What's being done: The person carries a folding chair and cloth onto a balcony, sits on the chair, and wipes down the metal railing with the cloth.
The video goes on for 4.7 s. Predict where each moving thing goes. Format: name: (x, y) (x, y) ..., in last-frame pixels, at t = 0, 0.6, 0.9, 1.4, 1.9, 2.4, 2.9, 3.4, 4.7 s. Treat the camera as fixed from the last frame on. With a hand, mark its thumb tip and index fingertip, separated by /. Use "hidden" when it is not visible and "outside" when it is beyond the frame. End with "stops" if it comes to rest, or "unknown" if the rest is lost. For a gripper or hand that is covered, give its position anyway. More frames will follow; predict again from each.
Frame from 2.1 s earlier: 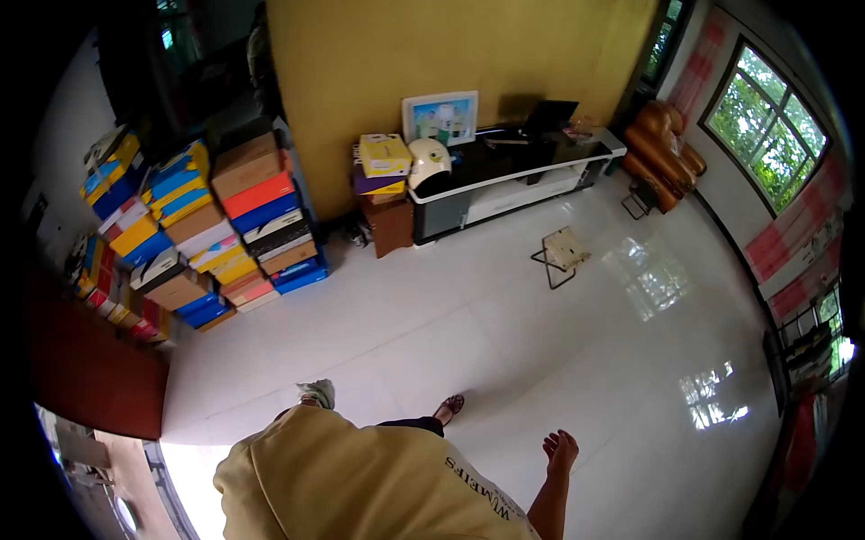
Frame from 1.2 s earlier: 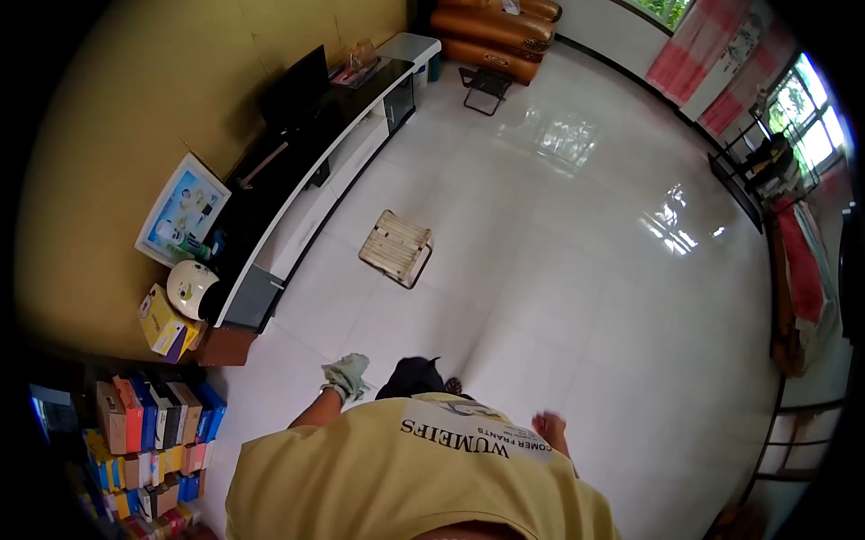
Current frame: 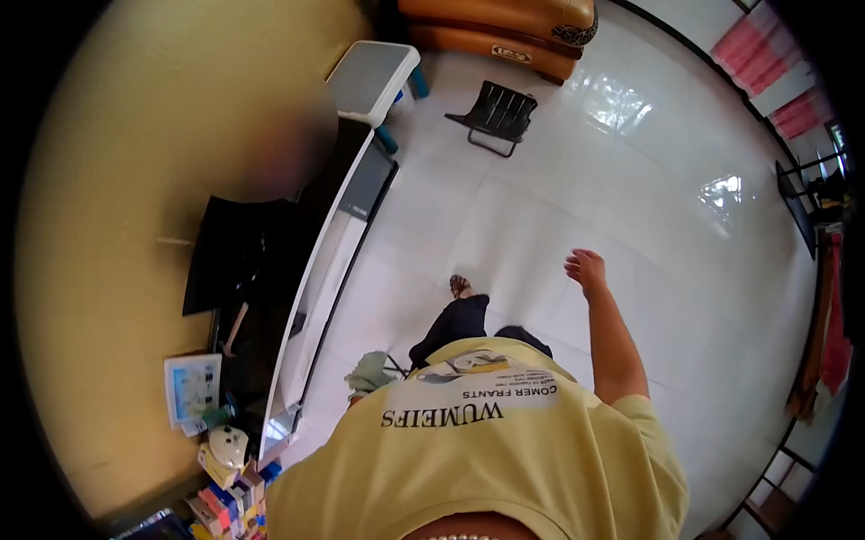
black folding chair: (495, 117) (495, 117) (495, 117) (493, 104) (474, 130) (385, 288) (309, 447) (318, 480) (313, 533)
pale green cloth: (369, 373) (377, 265) (418, 227) (425, 217) (432, 350) hidden outside outside outside
left hand: (386, 366)/(381, 352) (399, 255)/(389, 239) (433, 227)/(420, 219) (442, 211)/(421, 202) (412, 331)/(407, 339) unknown
right hand: (576, 254)/(573, 253) (514, 151)/(512, 156) (503, 134)/(501, 143) (521, 95)/(516, 98) (460, 92)/(466, 89) (277, 239)/(283, 242) (259, 464)/(258, 464) (276, 510)/(274, 510) outside

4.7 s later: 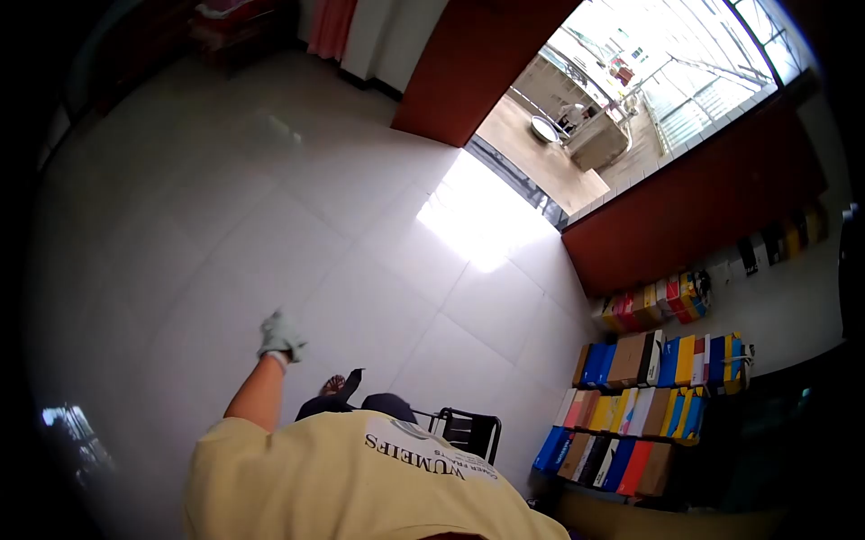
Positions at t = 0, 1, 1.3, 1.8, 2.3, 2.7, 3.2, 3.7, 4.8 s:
black folding chair: (468, 432) (533, 326) (556, 291) (567, 240) (574, 203) (577, 188) (569, 175) (563, 163) (558, 114)
pale green cloth: (283, 335) (486, 157) (564, 107) (610, 74) (595, 56) (590, 51) (561, 76) (531, 87) (525, 73)
left hand: (296, 331)/(293, 333) (494, 161)/(499, 153) (575, 111)/(574, 107) (618, 74)/(624, 85) (609, 51)/(615, 56) (600, 48)/(605, 51) (561, 74)/(561, 75) (538, 93)/(532, 90) (529, 76)/(527, 76)
right hand: (509, 460)/(509, 455) (576, 325)/(577, 320) (590, 295)/(590, 290) (593, 251)/(593, 246) (596, 204)/(597, 199) (595, 190)/(596, 186) (588, 184)/(591, 180) (582, 169)/(583, 167) (574, 117)/(575, 115)

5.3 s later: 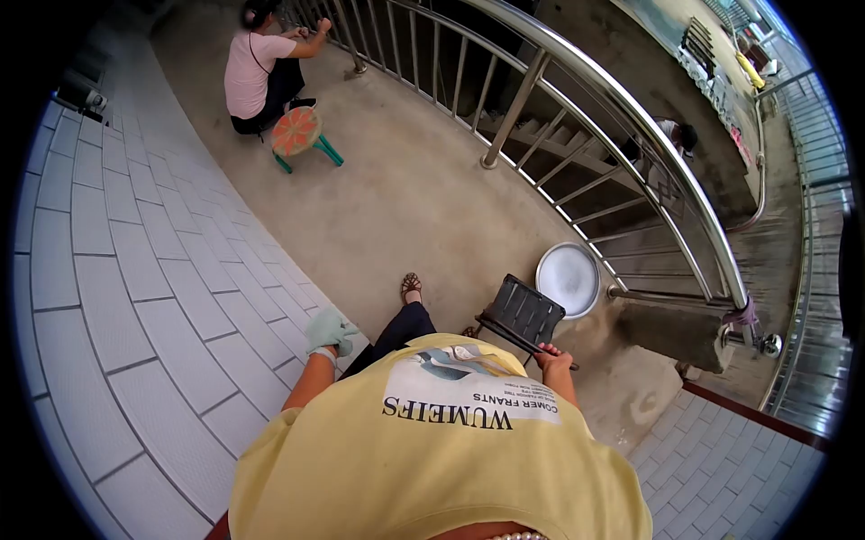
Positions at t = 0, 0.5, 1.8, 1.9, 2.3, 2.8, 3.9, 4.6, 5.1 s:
black folding chair: (522, 316) (498, 241) (479, 180) (472, 171) (430, 165) (419, 153) (413, 172) (402, 174) (402, 174)
pale green cloth: (328, 332) (305, 297) outside outside outside outside outside outside outside
left hand: (349, 325)/(343, 325) (321, 294)/(317, 289) outside outside outside outside outside outside outside
right hand: (562, 352)/(560, 350) (537, 277)/(536, 274) (494, 223)/(486, 211) (486, 218)/(478, 204) (453, 210)/(445, 200) (426, 179)/(420, 175) (398, 183)/(406, 185) (374, 183)/(374, 186) (387, 172)/(388, 173)

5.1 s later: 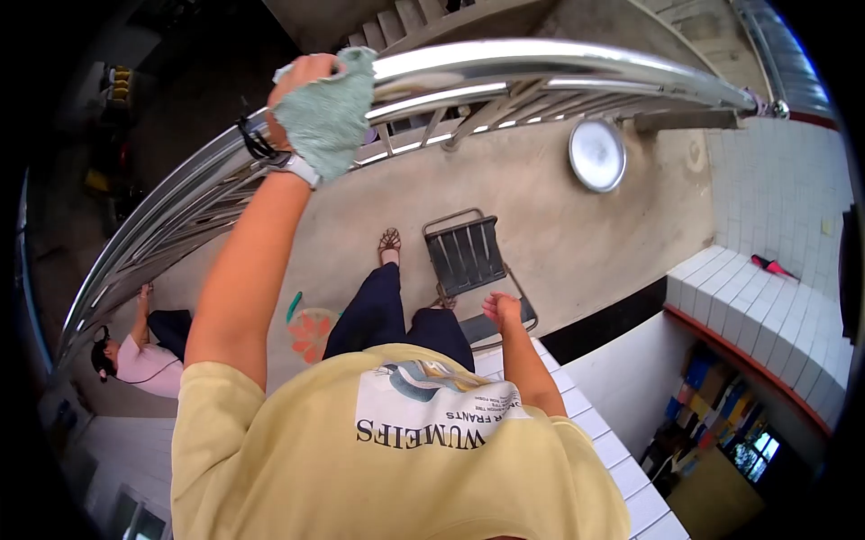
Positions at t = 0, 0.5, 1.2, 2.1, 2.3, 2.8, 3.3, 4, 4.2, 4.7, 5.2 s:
pale green cloth: (331, 115) (343, 115) (326, 124) (301, 109) (317, 223) (339, 270) (338, 305) (346, 371) (381, 360) (458, 325) (420, 384)
left hand: (355, 69)/(340, 65) (352, 78)/(341, 76) (328, 79)/(316, 79) (311, 66)/(316, 80) (296, 190)/(311, 196) (345, 242)/(348, 227) (325, 277)/(324, 274) (343, 347)/(348, 341) (385, 346)/(391, 339) (453, 303)/(459, 302) (423, 374)/(431, 372)
right hand: (494, 292)/(490, 288) (463, 221)/(457, 223) unknown

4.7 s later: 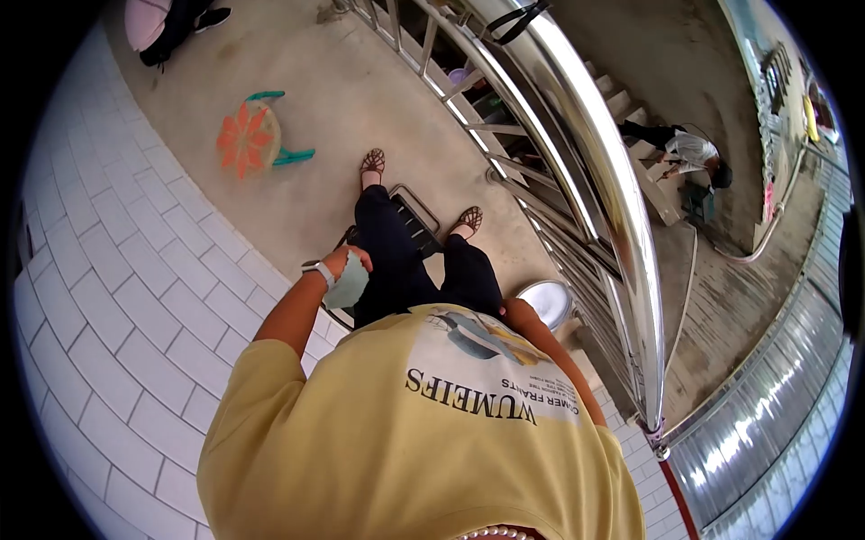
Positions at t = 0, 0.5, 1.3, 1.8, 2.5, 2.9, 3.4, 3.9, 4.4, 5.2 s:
black folding chair: (414, 225) (414, 225) (414, 225) (385, 226) (377, 216) (385, 219) (392, 220) stops
pale green cloth: (347, 281) (269, 276) (381, 158) (396, 168) (385, 125) (395, 146) (373, 138) (397, 145) (381, 154) (382, 154)
left hand: (366, 264)/(368, 269) (281, 274)/(287, 280) (375, 153)/(380, 147) (388, 162)/(392, 157) (387, 113)/(390, 110) (400, 130)/(400, 124) (397, 148)/(398, 146) (432, 163)/(433, 161) (408, 171)/(404, 171) (405, 173)/(405, 174)
right hand: (501, 314)/(502, 314) (442, 301)/(440, 299) (424, 227)/(428, 214) (398, 208)/(402, 205) (376, 239)/(376, 240) (380, 227)/(377, 224) (370, 206)/(367, 201) (413, 163)/(406, 159) (393, 173)/(390, 163) (404, 166)/(397, 159)

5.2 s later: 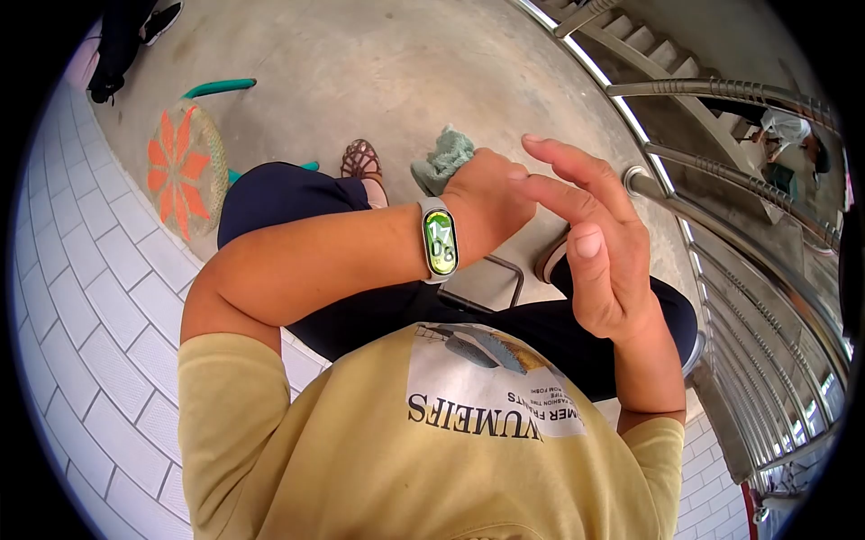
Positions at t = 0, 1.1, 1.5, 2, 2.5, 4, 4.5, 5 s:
pale green cloth: (445, 159) (602, 233) (725, 260) (744, 237) (784, 348) (806, 180) (733, 116) hidden
left hand: (511, 202)/(509, 206) (632, 207)/(634, 181) (758, 262)/(764, 191) (698, 189)/(685, 166) (715, 296)/(719, 278) unknown
right hand: (588, 221)/(527, 177) (607, 276)/(648, 208) (728, 279)/(734, 245) (809, 305)/(815, 273) (809, 342)/(818, 319) (824, 256)/(829, 224) (790, 307)/(804, 273) (773, 345)/(779, 325)

